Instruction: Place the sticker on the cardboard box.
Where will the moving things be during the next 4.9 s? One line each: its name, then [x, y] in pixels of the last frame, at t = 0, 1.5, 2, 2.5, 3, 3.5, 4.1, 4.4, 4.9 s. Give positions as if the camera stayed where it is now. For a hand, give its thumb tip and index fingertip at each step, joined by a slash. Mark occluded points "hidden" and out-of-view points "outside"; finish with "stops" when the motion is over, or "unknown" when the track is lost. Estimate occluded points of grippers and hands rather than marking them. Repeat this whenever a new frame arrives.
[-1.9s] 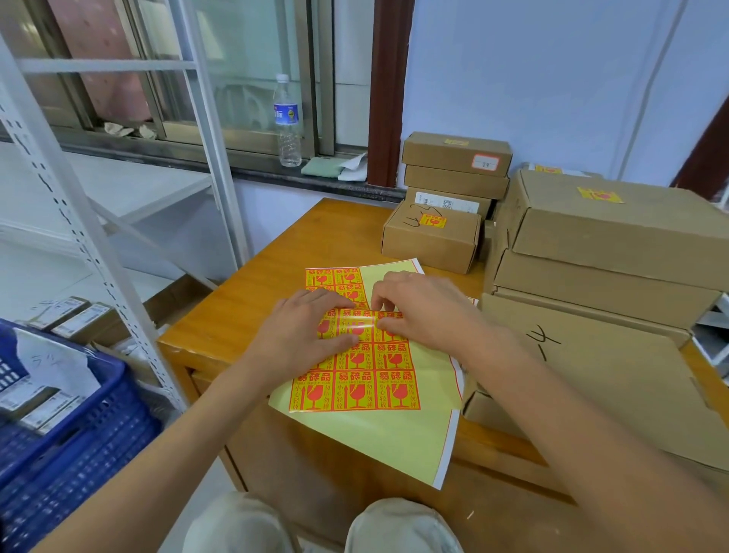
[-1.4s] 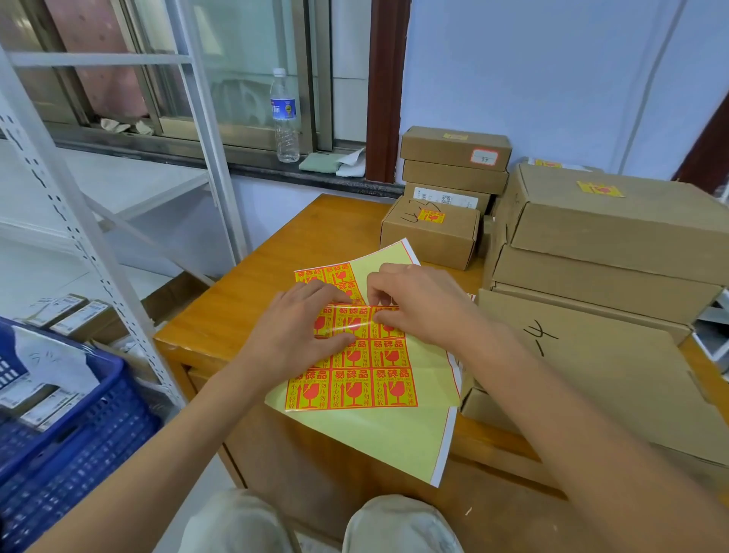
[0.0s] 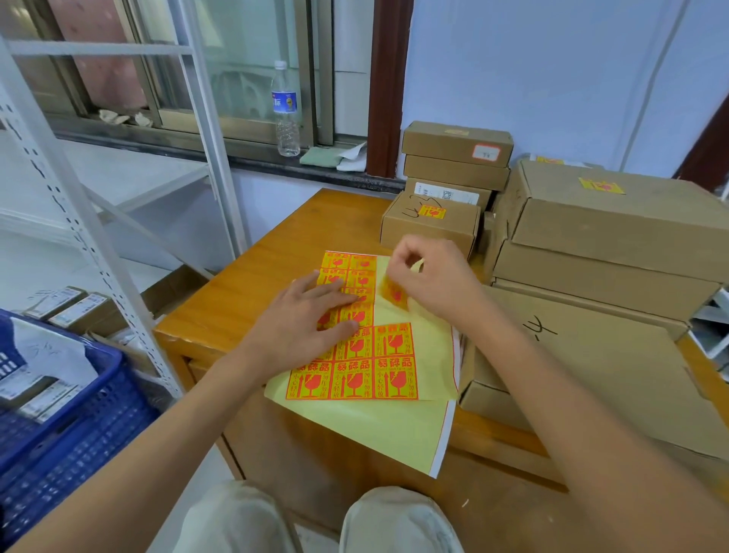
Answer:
yellow and red fragile sticker: [394, 292] [585, 360] [602, 343] [594, 348] [584, 356] stops
sheet of fragile stickers: [370, 331] [354, 313] stops
left hand: [360, 318]/[357, 290] [580, 337]/[568, 329] [593, 329]/[595, 309] [587, 334]/[591, 313] [574, 343]/[583, 316] [575, 346]/[578, 316] [582, 355]/[582, 339] [596, 356]/[584, 332] [579, 351]/[571, 333]
right hand: [390, 267]/[394, 275] [579, 349]/[569, 309] [625, 341]/[633, 318] [607, 339]/[623, 303] [594, 350]/[603, 317] [592, 348]/[599, 310] [600, 358]/[597, 352] [585, 360]/[596, 353] [603, 356]/[602, 356]

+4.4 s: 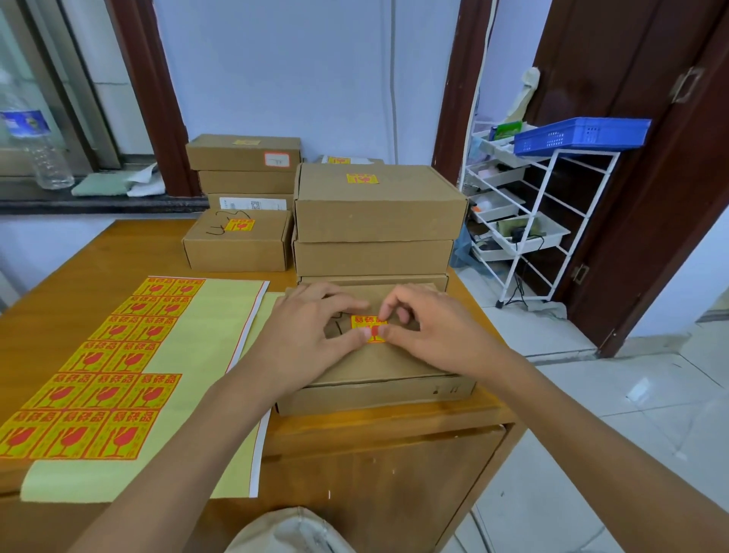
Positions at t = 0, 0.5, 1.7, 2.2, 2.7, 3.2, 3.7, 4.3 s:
yellow and red fragile sticker: [369, 328] [371, 329] [372, 330] [373, 331] [394, 103] [373, 145] [372, 148] [355, 98]
flat cardboard box marked 4-4: [375, 353] [375, 353] [375, 353] [377, 345] [399, 140] [376, 167] [376, 171] [363, 128]
flat cardboard box with fragile label: [378, 202] [378, 202] [378, 202] [378, 202] [378, 202] [378, 202] [378, 202] [367, 184]
flat brown cardboard box: [374, 257] [374, 257] [374, 257] [374, 257] [374, 257] [374, 257] [374, 257] [365, 237]
left hand: [371, 325]/[370, 306] [364, 324]/[360, 310] [366, 328]/[368, 319] [340, 412]/[301, 316] [333, 189]/[293, 74] [335, 177]/[310, 123] [339, 282]/[308, 254] [283, 277]/[277, 247]
right hand: [374, 329]/[380, 321] [387, 321]/[385, 322] [377, 327]/[377, 320] [430, 385]/[461, 302] [483, 187]/[554, 74] [426, 180]/[463, 134] [406, 283]/[430, 251] [411, 269]/[434, 241]

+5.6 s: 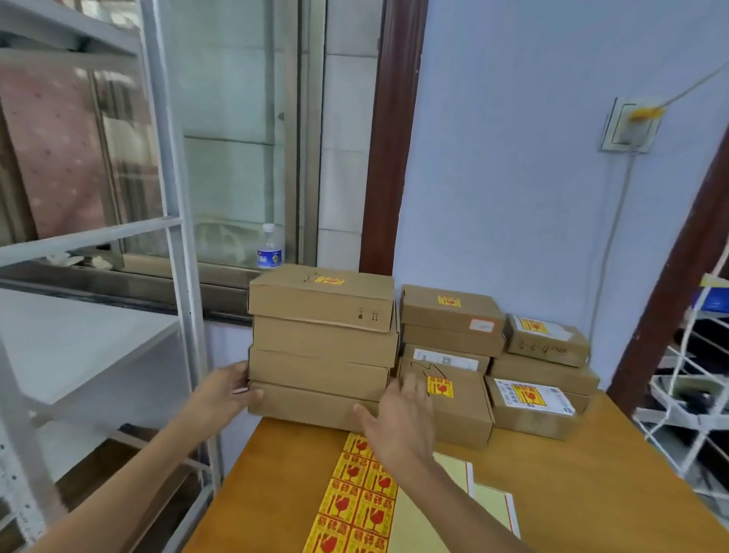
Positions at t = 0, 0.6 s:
yellow and red fragile sticker: [329, 280] [345, 274]
flat cardboard box marked 4-4: [325, 298] [338, 288]
flat cardboard box with fragile label: [325, 340] [337, 328]
flat brown cardboard box: [320, 375] [335, 356]
flat brown cardboard box: [316, 408] [335, 381]
left hand: [258, 397]/[265, 376] [301, 365]/[290, 349]
right hand: [356, 397]/[387, 386] [378, 374]/[403, 364]

